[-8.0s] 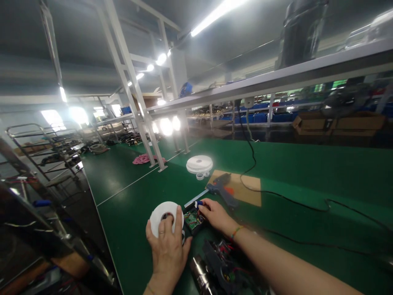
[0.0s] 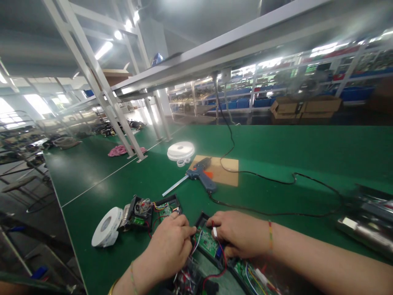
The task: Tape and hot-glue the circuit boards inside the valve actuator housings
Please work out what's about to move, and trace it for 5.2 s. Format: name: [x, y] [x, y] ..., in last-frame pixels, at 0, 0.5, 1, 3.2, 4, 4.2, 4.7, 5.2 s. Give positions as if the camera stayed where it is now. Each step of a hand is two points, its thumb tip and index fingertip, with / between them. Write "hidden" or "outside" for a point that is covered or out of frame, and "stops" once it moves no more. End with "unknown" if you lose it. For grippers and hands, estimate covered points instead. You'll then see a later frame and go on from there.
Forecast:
blue-gray hot glue gun: [201, 173] [201, 173] [201, 173] [209, 157] [197, 194] [196, 195] stops
black valve actuator housing with circuit board: [157, 211] [157, 211] [162, 216] [168, 217] [165, 221] stops
black valve actuator housing with circuit board: [205, 250] [201, 248] [202, 238] stops
left hand: [187, 237]/[197, 240] [143, 218]/[143, 196] [153, 227]/[140, 206] [169, 219]/[171, 232] [156, 221]/[162, 222] [156, 222]/[161, 228] stops
right hand: [223, 262]/[218, 245] [224, 248]/[215, 244] [226, 227]/[223, 236] [204, 159]/[202, 162] [190, 199]/[192, 210] [190, 199]/[192, 211] [189, 199]/[193, 214] [187, 198]/[190, 209]

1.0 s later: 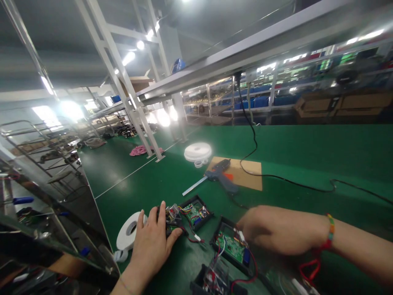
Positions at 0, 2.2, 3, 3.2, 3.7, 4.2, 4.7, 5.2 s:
blue-gray hot glue gun: [220, 175] [230, 159] [221, 196] stops
left hand: [176, 225]/[163, 203] [193, 219]/[194, 232] [181, 220]/[185, 221] [180, 220]/[184, 227] stops
right hand: [254, 233]/[252, 242] [226, 161]/[223, 165] [215, 200]/[217, 212] [215, 201]/[216, 213] [213, 200]/[218, 216] [212, 199]/[214, 211] [213, 200]/[216, 212] [212, 200]/[217, 212]

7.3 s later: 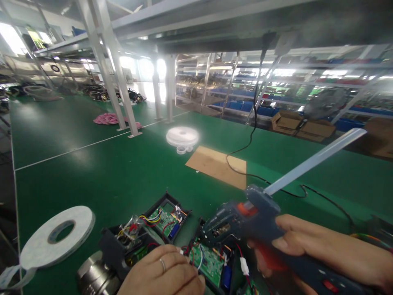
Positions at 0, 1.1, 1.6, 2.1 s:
left hand: outside/[208, 264] [195, 270]/[199, 265] stops

